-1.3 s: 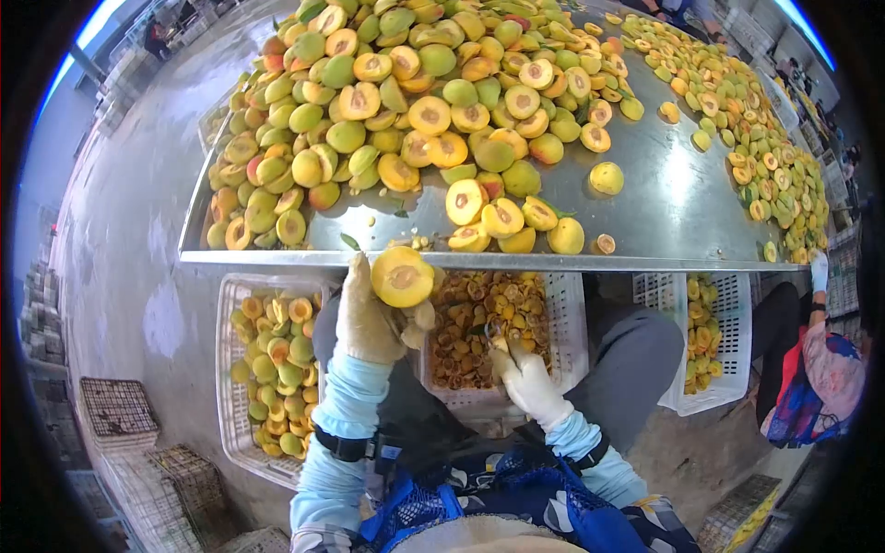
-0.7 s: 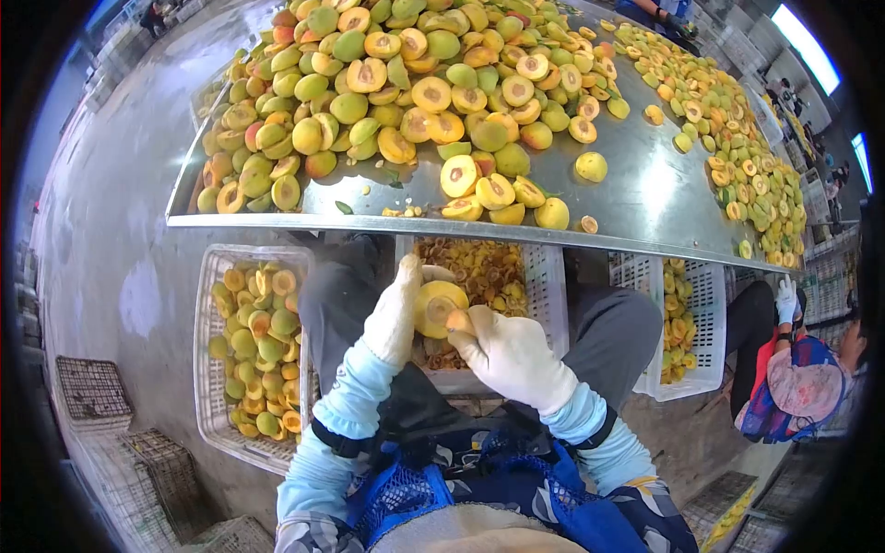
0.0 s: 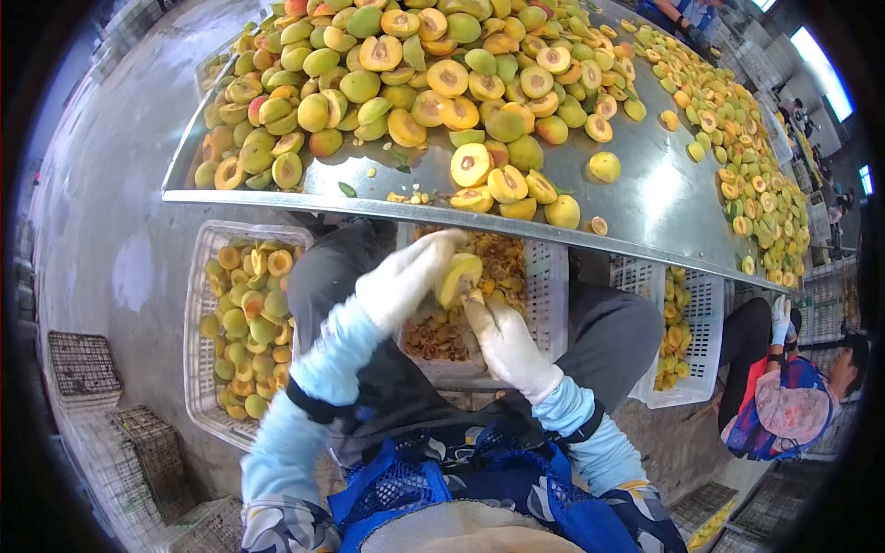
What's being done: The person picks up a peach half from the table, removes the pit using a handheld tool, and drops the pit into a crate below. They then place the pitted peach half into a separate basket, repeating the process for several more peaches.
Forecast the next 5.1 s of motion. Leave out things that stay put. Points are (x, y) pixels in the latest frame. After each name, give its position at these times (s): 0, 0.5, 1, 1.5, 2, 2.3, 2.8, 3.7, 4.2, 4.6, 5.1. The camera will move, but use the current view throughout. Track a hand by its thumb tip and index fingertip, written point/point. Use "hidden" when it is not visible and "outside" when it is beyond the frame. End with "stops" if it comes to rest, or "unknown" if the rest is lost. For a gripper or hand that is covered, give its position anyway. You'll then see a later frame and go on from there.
wooden-handled pitting tool: (473, 297) (458, 334) (476, 329) (473, 318) (486, 317) (485, 336) (450, 318) (449, 344) (468, 331) (477, 313) (485, 302)
orange-yellow peach half: (405, 130) (405, 130) (405, 130) (423, 108) (356, 194) (409, 278) (433, 308) (445, 305) (348, 271) hidden hidden
green-skinned peach half: hidden hidden hidden hidden (351, 178) (351, 178) (351, 178) (351, 178) (351, 178) (352, 172) (376, 234)
left hand: (454, 264)/(459, 258) (465, 278)/(474, 277) (234, 287)/(223, 263) (423, 137)/(406, 109) (351, 168)/(370, 164) (358, 250)/(411, 247) (410, 284)/(428, 267) (439, 283)/(449, 280) (330, 247)/(335, 236) (352, 186)/(336, 160) (330, 196)/(390, 200)
right hand: (463, 313)/(466, 324) (460, 318)/(451, 354) (470, 340)/(480, 338) (463, 322)/(473, 327) (488, 317)/(478, 331) (488, 321)/(495, 333) (449, 334)/(457, 338) (452, 319)/(436, 360) (467, 320)/(450, 347) (473, 324)/(483, 332) (481, 319)/(481, 320)

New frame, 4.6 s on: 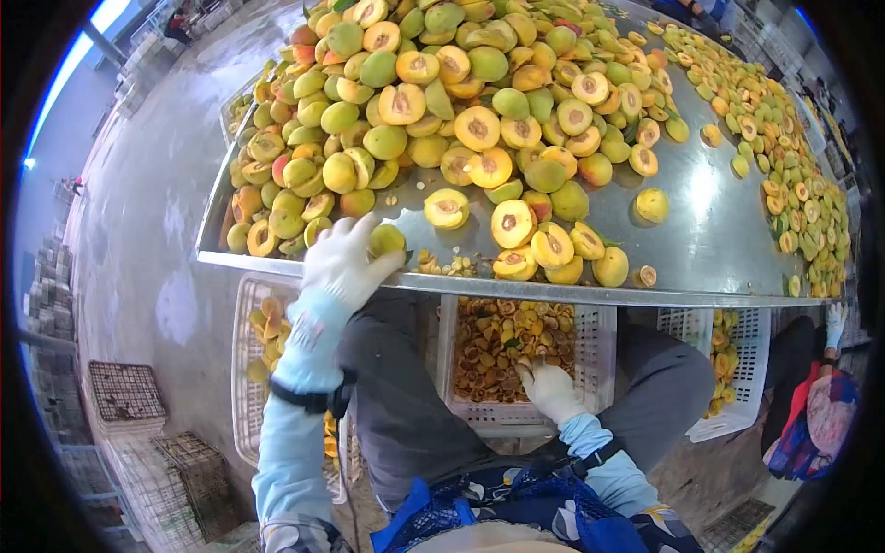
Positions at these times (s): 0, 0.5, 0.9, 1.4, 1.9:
wooden-handled pitting tool: (524, 364) (529, 375) (480, 394) (490, 400) (497, 432)
green-skinned peach half: (386, 242) (415, 324) (461, 380) (480, 368) (497, 385)
left hand: (388, 261)/(367, 231) (362, 296)/(426, 291) (413, 365)/(463, 344) (468, 353)/(477, 345) (472, 360)/(488, 357)
right hand: (520, 376)/(530, 381) (524, 394)/(525, 390) (476, 413)/(496, 409) (477, 398)/(475, 417) (520, 420)/(495, 451)

